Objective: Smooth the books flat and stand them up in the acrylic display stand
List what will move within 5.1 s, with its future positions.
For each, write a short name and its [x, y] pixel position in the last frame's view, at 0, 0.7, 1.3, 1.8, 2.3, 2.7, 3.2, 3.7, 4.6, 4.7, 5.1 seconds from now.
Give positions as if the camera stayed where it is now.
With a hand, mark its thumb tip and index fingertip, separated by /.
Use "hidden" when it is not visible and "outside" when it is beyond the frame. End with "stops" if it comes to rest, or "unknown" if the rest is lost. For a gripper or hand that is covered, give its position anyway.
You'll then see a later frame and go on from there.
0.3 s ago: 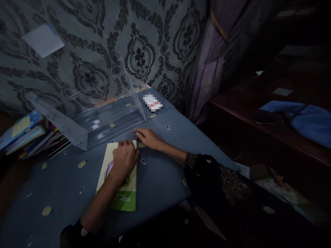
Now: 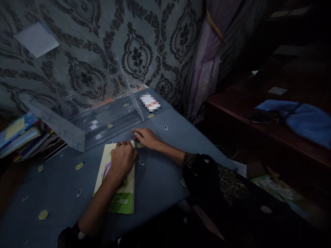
left hand: [133, 148]/[129, 149] [130, 147]/[128, 151] [132, 148]/[129, 150] [133, 148]/[130, 150] [108, 151]/[111, 146] [107, 153]/[111, 146] [107, 153]/[112, 146] stops
right hand: [135, 133]/[129, 133] [135, 132]/[129, 131] [133, 132]/[129, 137] [132, 135]/[132, 140] [129, 145]/[130, 148] [118, 149]/[120, 151] [113, 145]/[103, 146] [114, 143]/[103, 143] [115, 144]/[111, 148] stops

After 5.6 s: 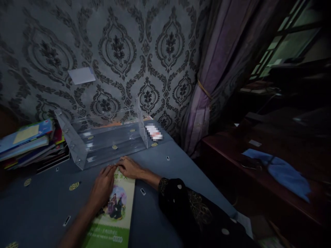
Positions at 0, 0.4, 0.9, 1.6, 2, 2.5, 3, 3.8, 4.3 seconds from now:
left hand: [111, 173]/[118, 167] [110, 174]/[113, 168] [111, 174]/[116, 168] [111, 174]/[114, 169] [112, 174]/[116, 167] [114, 174]/[118, 167] [116, 173]/[119, 167] [117, 173]/[120, 168] [111, 173]/[111, 172]
right hand: [119, 167]/[115, 168] [114, 167]/[112, 169] [115, 169]/[113, 169] [118, 169]/[115, 170] [119, 170]/[114, 170] [121, 170]/[116, 170] [122, 170]/[117, 171] [122, 172]/[117, 168] [115, 173]/[107, 173]

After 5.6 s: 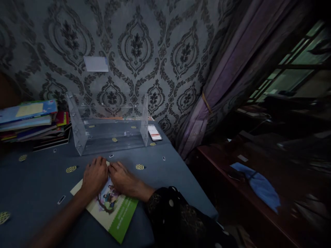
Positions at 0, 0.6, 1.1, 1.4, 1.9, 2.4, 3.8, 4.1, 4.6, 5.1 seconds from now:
green and cream illustrated book: [108, 198] [110, 195] [109, 196] [109, 196] [107, 197] [106, 197] [104, 188] stops
left hand: [104, 166]/[106, 163] [107, 167]/[109, 165] [107, 169]/[112, 165] [107, 169]/[112, 165] [103, 172]/[106, 167] [110, 192]/[113, 177] [113, 173]/[115, 165] [114, 173]/[116, 166] [116, 172]/[118, 167] [118, 173]/[120, 168]
right hand: [108, 181]/[106, 173] [114, 169]/[105, 168] [117, 169]/[108, 170] [117, 170]/[108, 170] [112, 171]/[103, 173] [122, 176]/[113, 173] [116, 170]/[111, 170] [117, 171]/[112, 170] [119, 172]/[114, 170] [121, 172]/[116, 169]

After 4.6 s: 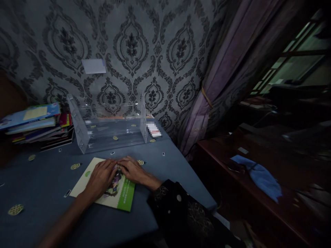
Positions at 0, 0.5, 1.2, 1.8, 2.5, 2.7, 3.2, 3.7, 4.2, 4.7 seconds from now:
left hand: [116, 168]/[118, 163] [118, 168]/[121, 164] [121, 169]/[123, 164] [123, 170]/[126, 164] [125, 172]/[128, 165] [123, 170]/[126, 162] [128, 169]/[131, 163] [129, 168]/[133, 162] [128, 165]/[130, 160] [128, 165]/[131, 158]
right hand: [119, 167]/[115, 166] [121, 168]/[117, 165] [124, 168]/[119, 167] [127, 170]/[122, 167] [132, 172]/[125, 170] [131, 169]/[124, 166] [133, 169]/[127, 163] [134, 168]/[127, 164] [132, 165]/[124, 161] [133, 166]/[126, 162]

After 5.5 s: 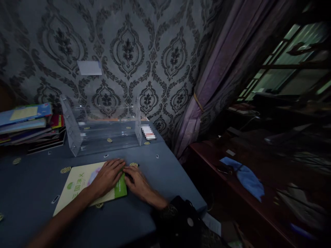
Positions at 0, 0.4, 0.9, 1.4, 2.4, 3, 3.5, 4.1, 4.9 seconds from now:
green and cream illustrated book: [93, 183] [93, 184] [93, 184] [93, 190] [98, 189] [97, 186] stops
left hand: [121, 171]/[126, 163] [122, 170]/[126, 163] [119, 168]/[123, 160] [114, 162]/[115, 156] [116, 163]/[119, 161] [117, 162]/[121, 158] [115, 162]/[124, 157] stops
right hand: [125, 178]/[121, 170] [120, 202]/[119, 172] [121, 192]/[119, 176] [126, 177]/[122, 168] unknown

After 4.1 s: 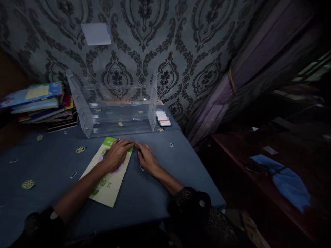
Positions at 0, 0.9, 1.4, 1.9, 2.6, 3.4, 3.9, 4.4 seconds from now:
left hand: [126, 149]/[136, 145] [128, 149]/[135, 146] [126, 146]/[128, 143] [124, 147]/[127, 142] [118, 145]/[120, 140] [118, 149]/[123, 150] [118, 152]/[125, 150] [120, 155]/[127, 153]
right hand: [139, 153]/[132, 141] [136, 155]/[130, 152] [131, 150]/[125, 145] [113, 211]/[117, 166] [132, 187]/[125, 162] [122, 162]/[119, 154] [123, 163]/[120, 154] [126, 165]/[121, 157]

